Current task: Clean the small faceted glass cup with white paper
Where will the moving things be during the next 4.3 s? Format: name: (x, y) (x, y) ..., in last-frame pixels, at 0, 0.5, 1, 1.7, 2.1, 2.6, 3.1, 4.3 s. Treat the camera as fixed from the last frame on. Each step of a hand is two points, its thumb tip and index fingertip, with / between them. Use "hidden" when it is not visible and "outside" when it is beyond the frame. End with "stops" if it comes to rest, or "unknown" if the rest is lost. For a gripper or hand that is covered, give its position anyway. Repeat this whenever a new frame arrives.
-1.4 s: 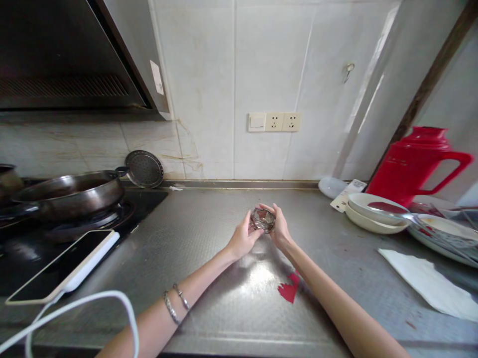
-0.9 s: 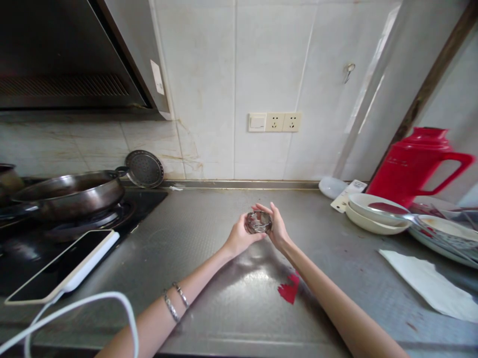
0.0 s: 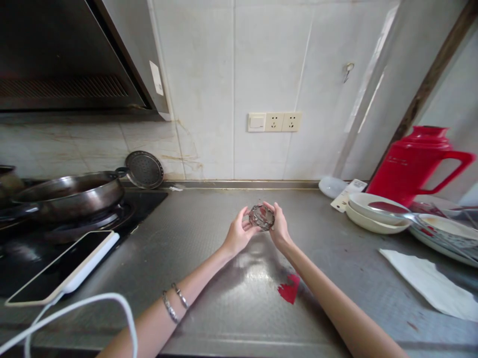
small faceted glass cup: (261, 217) (257, 225) (254, 222) (262, 219) (257, 221) (254, 220) (253, 215) (251, 218)
left hand: (263, 229)/(251, 208) (266, 242)/(258, 215) (264, 236)/(250, 213) (265, 234)/(253, 206) (262, 238)/(253, 211) (263, 234)/(252, 211) (258, 224)/(244, 204) (263, 231)/(243, 213)
right hand: (275, 203)/(263, 203) (267, 205)/(253, 209) (263, 209)/(256, 205) (273, 202)/(260, 203) (268, 204)/(256, 205) (265, 206)/(254, 204) (265, 209)/(258, 203) (263, 209)/(256, 204)

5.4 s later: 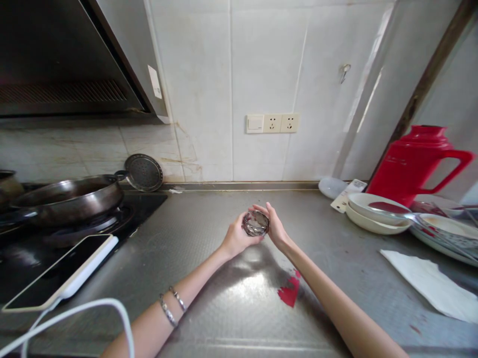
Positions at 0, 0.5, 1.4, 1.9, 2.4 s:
small faceted glass cup: (255, 223) (241, 215) (240, 215) (239, 214) (242, 223)
small folded white paper: hidden hidden (263, 221) (265, 208) (249, 199)
left hand: (264, 239)/(253, 213) (251, 225)/(236, 208) (243, 220)/(239, 213) (228, 206)/(238, 209) (236, 212)/(247, 215)
right hand: (267, 203)/(252, 206) (250, 216)/(251, 207) (263, 214)/(265, 213) (265, 205)/(263, 202) (255, 199)/(250, 195)

